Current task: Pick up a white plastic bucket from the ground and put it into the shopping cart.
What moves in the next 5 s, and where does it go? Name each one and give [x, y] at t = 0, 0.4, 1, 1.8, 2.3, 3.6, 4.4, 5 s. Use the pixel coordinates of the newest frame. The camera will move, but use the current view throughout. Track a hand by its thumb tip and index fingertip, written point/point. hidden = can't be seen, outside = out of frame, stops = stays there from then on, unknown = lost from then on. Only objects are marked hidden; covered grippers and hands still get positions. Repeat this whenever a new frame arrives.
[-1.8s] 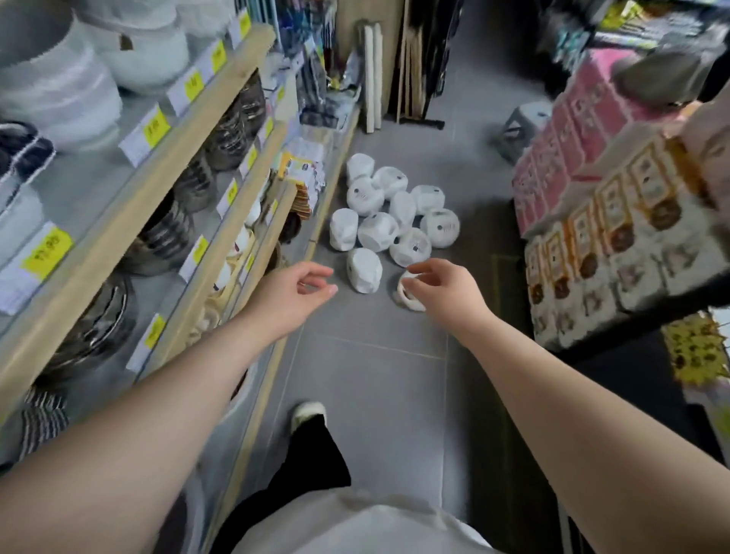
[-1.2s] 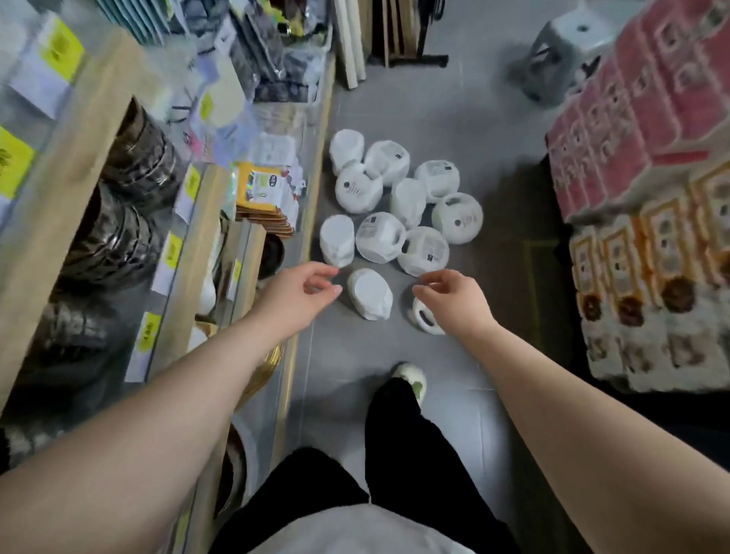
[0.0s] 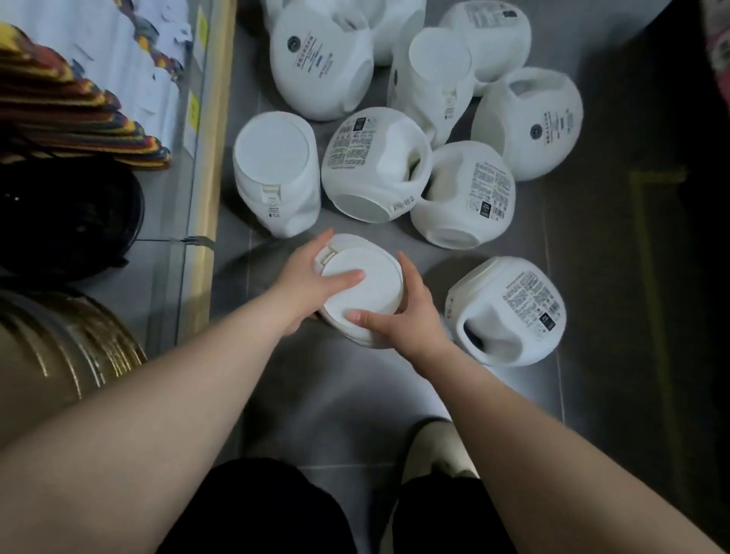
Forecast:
white plastic bucket: [360, 289] [351, 171] hidden hidden hidden hidden hidden hidden
right hand: [343, 317]/[394, 254] [295, 263]/[433, 25] unknown

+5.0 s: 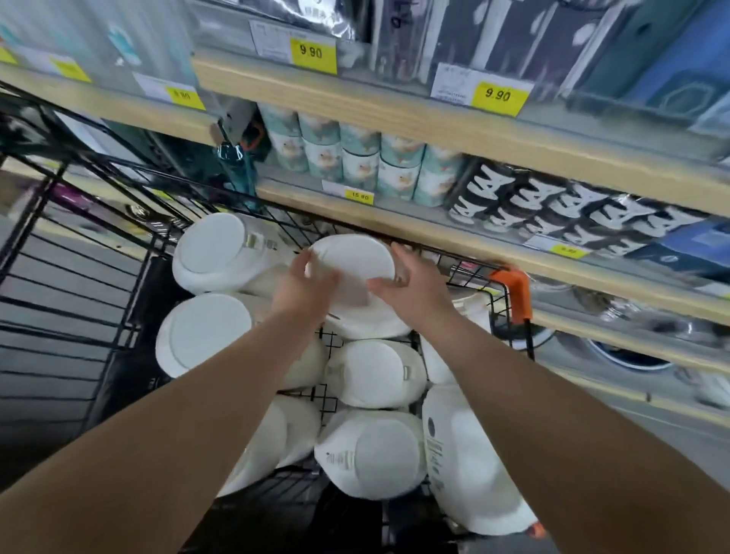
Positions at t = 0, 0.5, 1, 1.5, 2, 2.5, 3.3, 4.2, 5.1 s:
white plastic bucket: [356, 284] [343, 271] stops
left hand: [335, 268]/[307, 245] [607, 349]/[592, 296] outside outside outside outside outside outside outside
right hand: [364, 280]/[391, 246] [656, 366]/[664, 321] outside outside outside outside outside outside outside

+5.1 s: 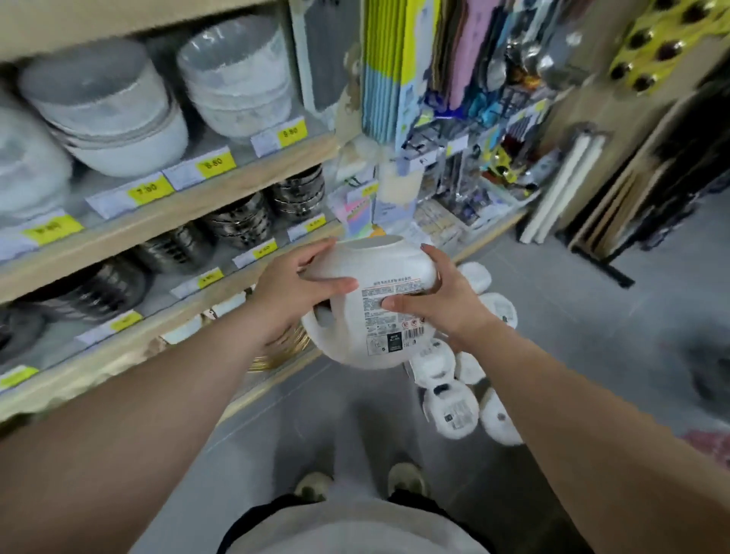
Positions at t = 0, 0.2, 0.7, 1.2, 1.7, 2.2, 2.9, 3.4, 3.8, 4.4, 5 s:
white plastic bucket: [370, 302] [318, 308] outside hidden hidden hidden hidden hidden hidden hidden hidden
left hand: [361, 284]/[340, 239] [297, 294]/[255, 256] outside unknown
right hand: [385, 307]/[411, 253] [332, 306]/[341, 234] outside unknown

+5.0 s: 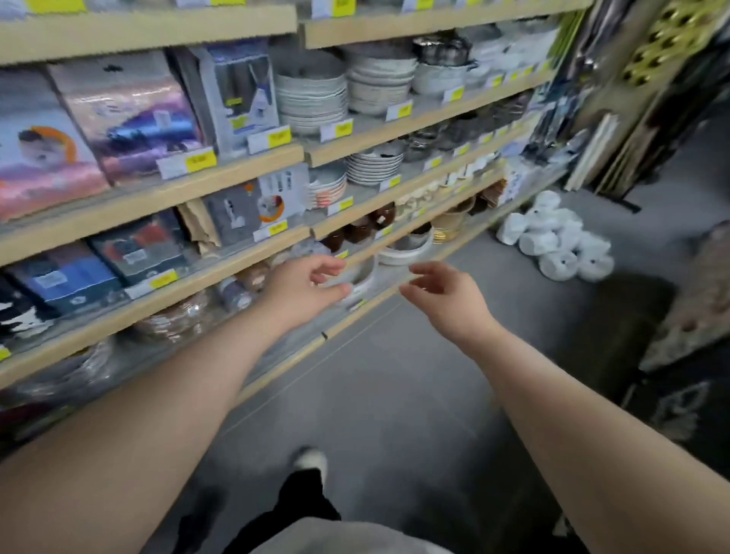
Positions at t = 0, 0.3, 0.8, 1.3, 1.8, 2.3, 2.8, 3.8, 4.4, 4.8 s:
white plastic bucket: [512, 228] [512, 228] [512, 228] [512, 228] [512, 228] [512, 228] [515, 229] [581, 145] [582, 111] [570, 129]
left hand: [353, 288]/[351, 265] [447, 218]/[447, 204] [540, 167]/[542, 161] [583, 135]/[579, 132] [593, 119]/[590, 119] [556, 173]/[556, 170] [522, 224]/[509, 217] [595, 133]/[576, 125] [608, 103]/[589, 91] [610, 118]/[589, 111]
right hand: [402, 283]/[408, 270] [490, 225]/[496, 222] [574, 184]/[577, 184] [617, 139]/[618, 140] [622, 126]/[622, 128] [572, 177]/[571, 179] [521, 215]/[521, 212] [595, 122]/[591, 127] [602, 92]/[585, 83] [601, 106]/[563, 96]

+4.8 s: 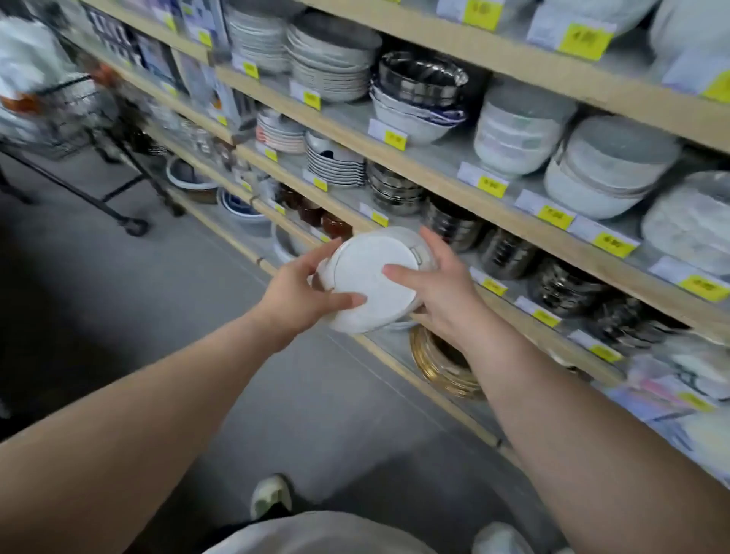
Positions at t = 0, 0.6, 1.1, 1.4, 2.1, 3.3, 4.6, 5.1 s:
white plastic bucket: [375, 279] [85, 172] outside outside outside outside hidden hidden
left hand: [366, 301]/[348, 245] [58, 172]/[13, 131] outside outside outside outside [71, 74]/[91, 68] [179, 168]/[201, 171]
right hand: [375, 267]/[414, 225] [66, 143]/[99, 111] outside outside outside outside [51, 82]/[72, 91] [139, 198]/[150, 216]

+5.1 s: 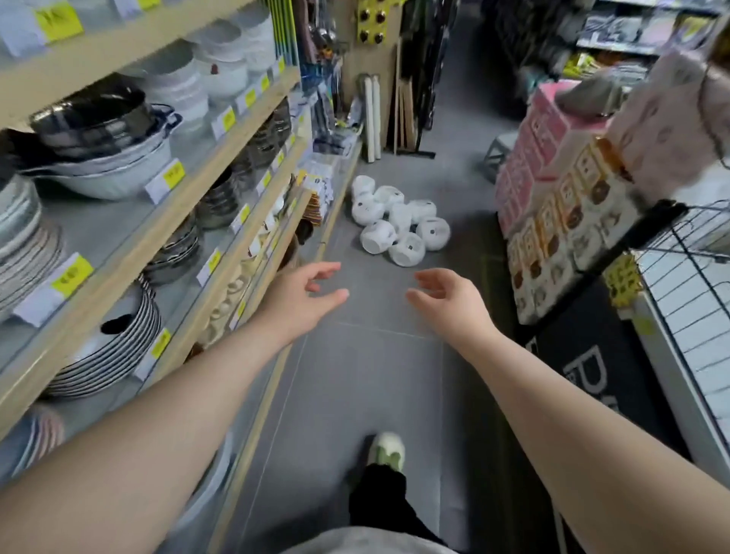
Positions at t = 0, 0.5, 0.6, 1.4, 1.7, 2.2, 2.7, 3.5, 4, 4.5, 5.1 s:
white plastic bucket: [378, 236] [378, 236] [378, 236] [378, 236] [378, 236] [379, 234] [376, 207] [365, 92] [339, 82] [348, 101] [476, 285]
left hand: [346, 291]/[341, 264] [364, 173]/[360, 163] [362, 161]/[358, 152] [368, 159]/[365, 158] [365, 208]/[360, 206] [373, 234]/[366, 229] [373, 200]/[363, 198] [360, 78]/[341, 83] [332, 73]/[307, 74] [357, 88]/[323, 109] [518, 250]/[523, 317]
right hand: [408, 286]/[414, 274] [412, 170]/[415, 167] [408, 159]/[411, 158] [392, 163]/[396, 162] [378, 212]/[384, 205] [369, 244]/[380, 224] [374, 214]/[379, 201] [371, 92]/[364, 74] [348, 78]/[332, 64] [358, 98]/[323, 86] [469, 270]/[416, 295]

